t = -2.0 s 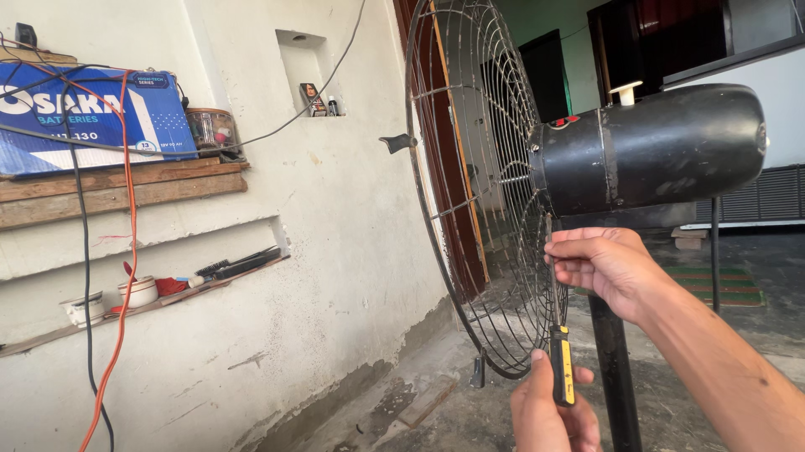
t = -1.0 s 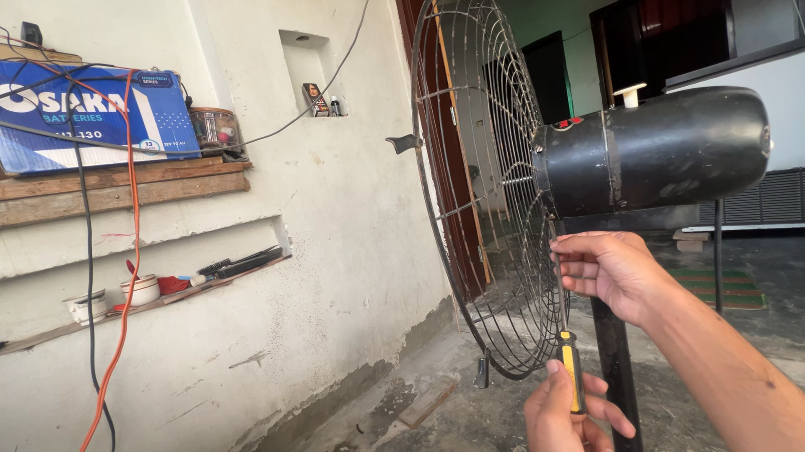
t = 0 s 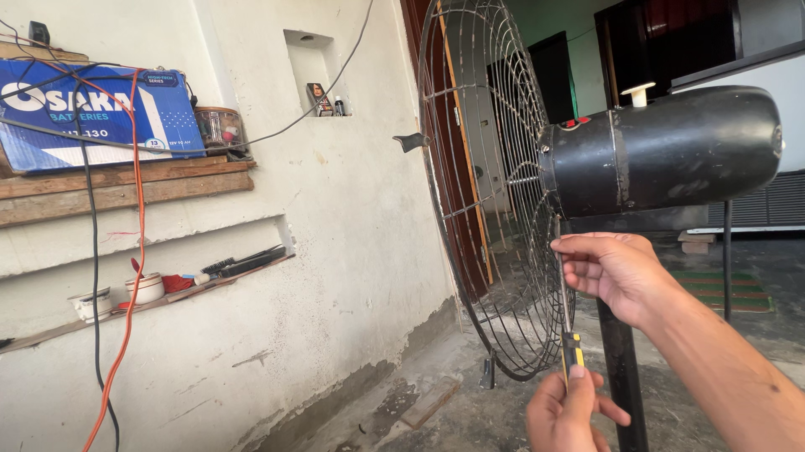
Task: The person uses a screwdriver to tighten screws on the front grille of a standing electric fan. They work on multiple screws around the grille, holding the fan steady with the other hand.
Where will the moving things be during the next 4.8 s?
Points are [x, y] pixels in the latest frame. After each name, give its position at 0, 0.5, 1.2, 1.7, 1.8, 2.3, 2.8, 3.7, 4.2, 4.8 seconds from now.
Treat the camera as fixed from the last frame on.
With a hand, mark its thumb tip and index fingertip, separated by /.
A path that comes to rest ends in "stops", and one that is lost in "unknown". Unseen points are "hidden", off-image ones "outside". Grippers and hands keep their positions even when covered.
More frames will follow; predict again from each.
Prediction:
left hand: [579, 364]/[597, 384] [569, 353]/[595, 372] [570, 353]/[608, 378] [558, 351]/[614, 376] [557, 351]/[612, 374] [555, 347]/[595, 375] [559, 344]/[592, 370] [561, 339]/[610, 378] [571, 339]/[603, 378] [573, 340]/[604, 379]
right hand: [560, 243]/[561, 246] [563, 238]/[558, 235] [563, 240]/[559, 234] [565, 241]/[562, 232] stops

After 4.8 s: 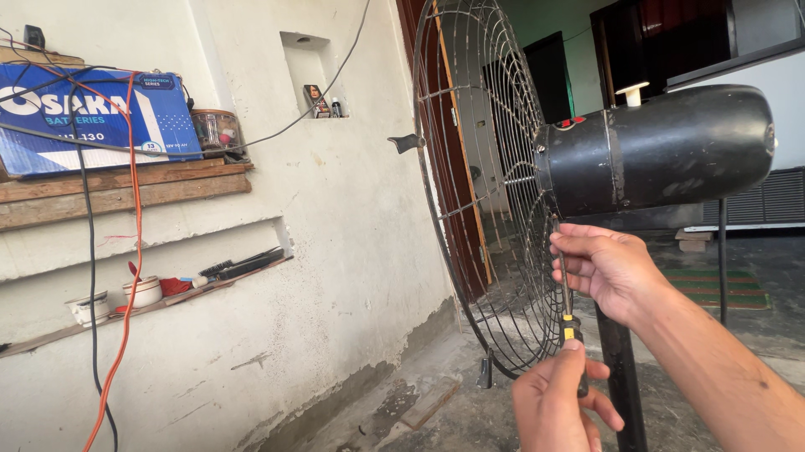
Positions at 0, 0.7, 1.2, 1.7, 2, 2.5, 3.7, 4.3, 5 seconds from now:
left hand: [570, 339]/[602, 378] [552, 335]/[608, 374] [553, 333]/[604, 372] [568, 336]/[587, 367] [564, 332]/[594, 364] [559, 338]/[604, 380] [562, 344]/[587, 369] [562, 346]/[592, 359] [554, 347]/[600, 359]

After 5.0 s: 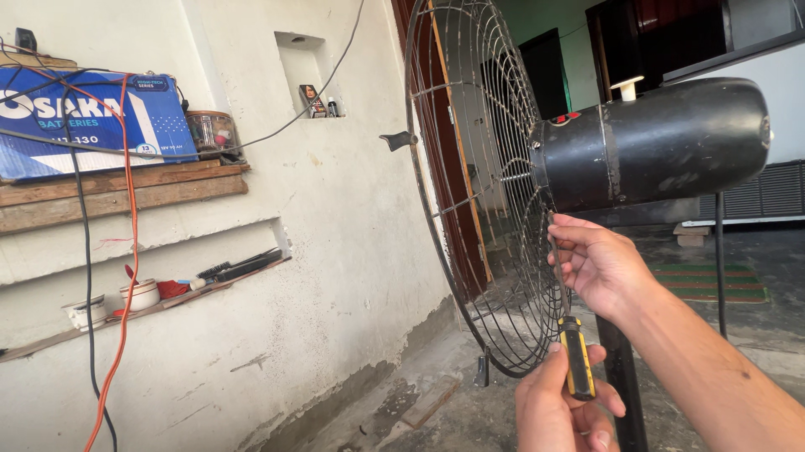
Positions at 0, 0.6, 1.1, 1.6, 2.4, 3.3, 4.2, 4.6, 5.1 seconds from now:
yellow and black screwdriver: [569, 323] [569, 319] [559, 317] [548, 314] [550, 311] [570, 360] [558, 356] [552, 337] [551, 327]
left hand: [550, 344]/[597, 354] [556, 340]/[590, 348] [537, 339]/[587, 344] [561, 333]/[571, 363] [532, 328]/[589, 366] [557, 378]/[573, 412] [551, 380]/[572, 405] [550, 361]/[569, 385] [546, 345]/[574, 366]
right hand: [556, 229]/[553, 216] [555, 228]/[553, 218] [558, 230]/[554, 238] [552, 232]/[555, 234] [556, 228]/[553, 236] [555, 211]/[557, 219] [553, 214]/[561, 219] [557, 211]/[555, 218] [555, 222]/[554, 220]

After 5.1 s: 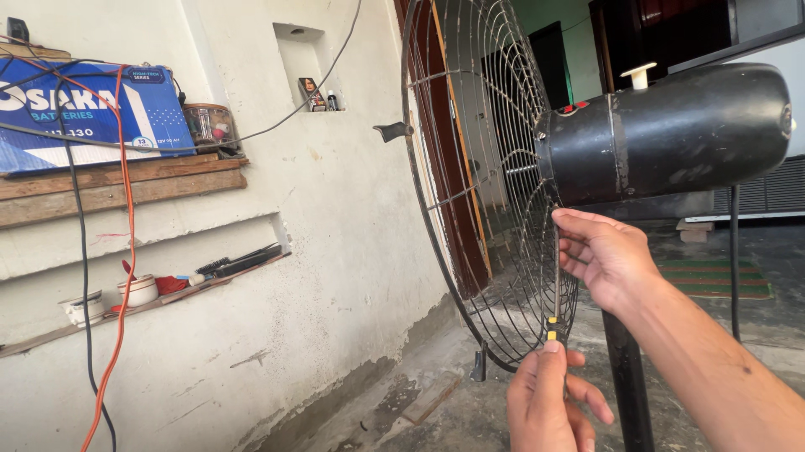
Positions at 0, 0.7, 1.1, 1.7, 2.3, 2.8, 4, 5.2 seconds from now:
left hand: [550, 341]/[579, 362] [562, 343]/[585, 365] [568, 341]/[586, 361] [574, 341]/[584, 363] [573, 339]/[590, 365] [543, 335]/[585, 354] [573, 351]/[582, 364] [542, 339]/[585, 371]

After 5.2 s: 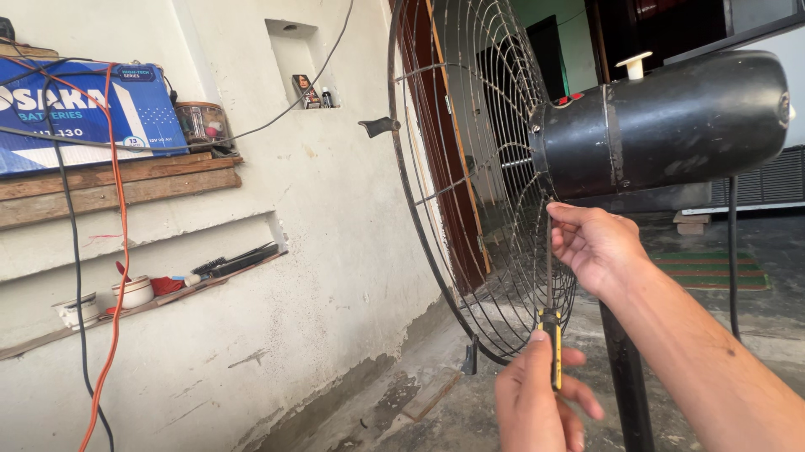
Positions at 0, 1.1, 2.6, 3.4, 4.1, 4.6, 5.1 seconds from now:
left hand: [535, 332]/[578, 363] [514, 329]/[568, 350] [565, 348]/[563, 354] [542, 338]/[572, 349] [546, 332]/[553, 349] [513, 330]/[560, 340] [556, 340]/[547, 348]
right hand: [552, 206]/[555, 208] [555, 215]/[551, 222] [548, 221]/[547, 213] stops

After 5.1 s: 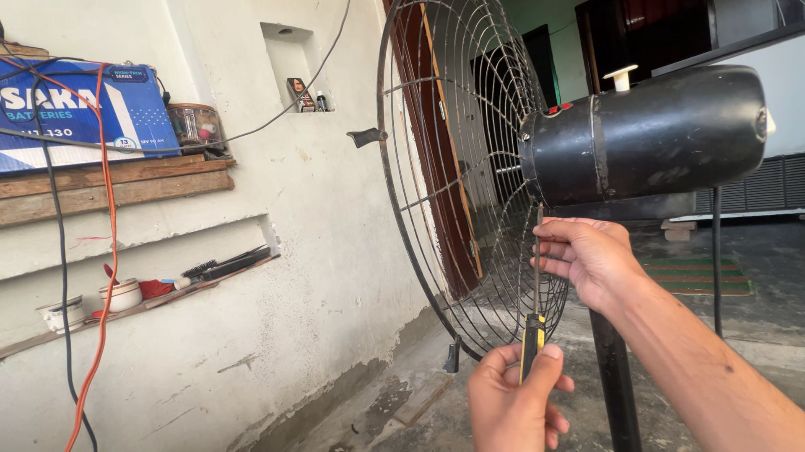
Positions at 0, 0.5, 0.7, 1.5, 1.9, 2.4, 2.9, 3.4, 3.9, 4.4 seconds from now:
yellow and black screwdriver: [536, 319] [528, 312] [530, 312] [533, 333] [530, 329] [528, 329] [526, 333] [579, 366] outside outside
left hand: [552, 348]/[543, 356] [503, 331]/[549, 356] [505, 333]/[548, 357] [501, 349]/[536, 385] [498, 346]/[534, 382] [496, 345]/[533, 380] [495, 345]/[527, 381] [550, 359]/[559, 401] [628, 450]/outside outside
right hand: [543, 227]/[543, 222] [549, 220]/[544, 219] [548, 215]/[547, 218] [545, 208]/[547, 211] [545, 206]/[554, 216] [542, 201]/[557, 211] [560, 214]/[560, 223] [640, 313]/[643, 324] outside outside

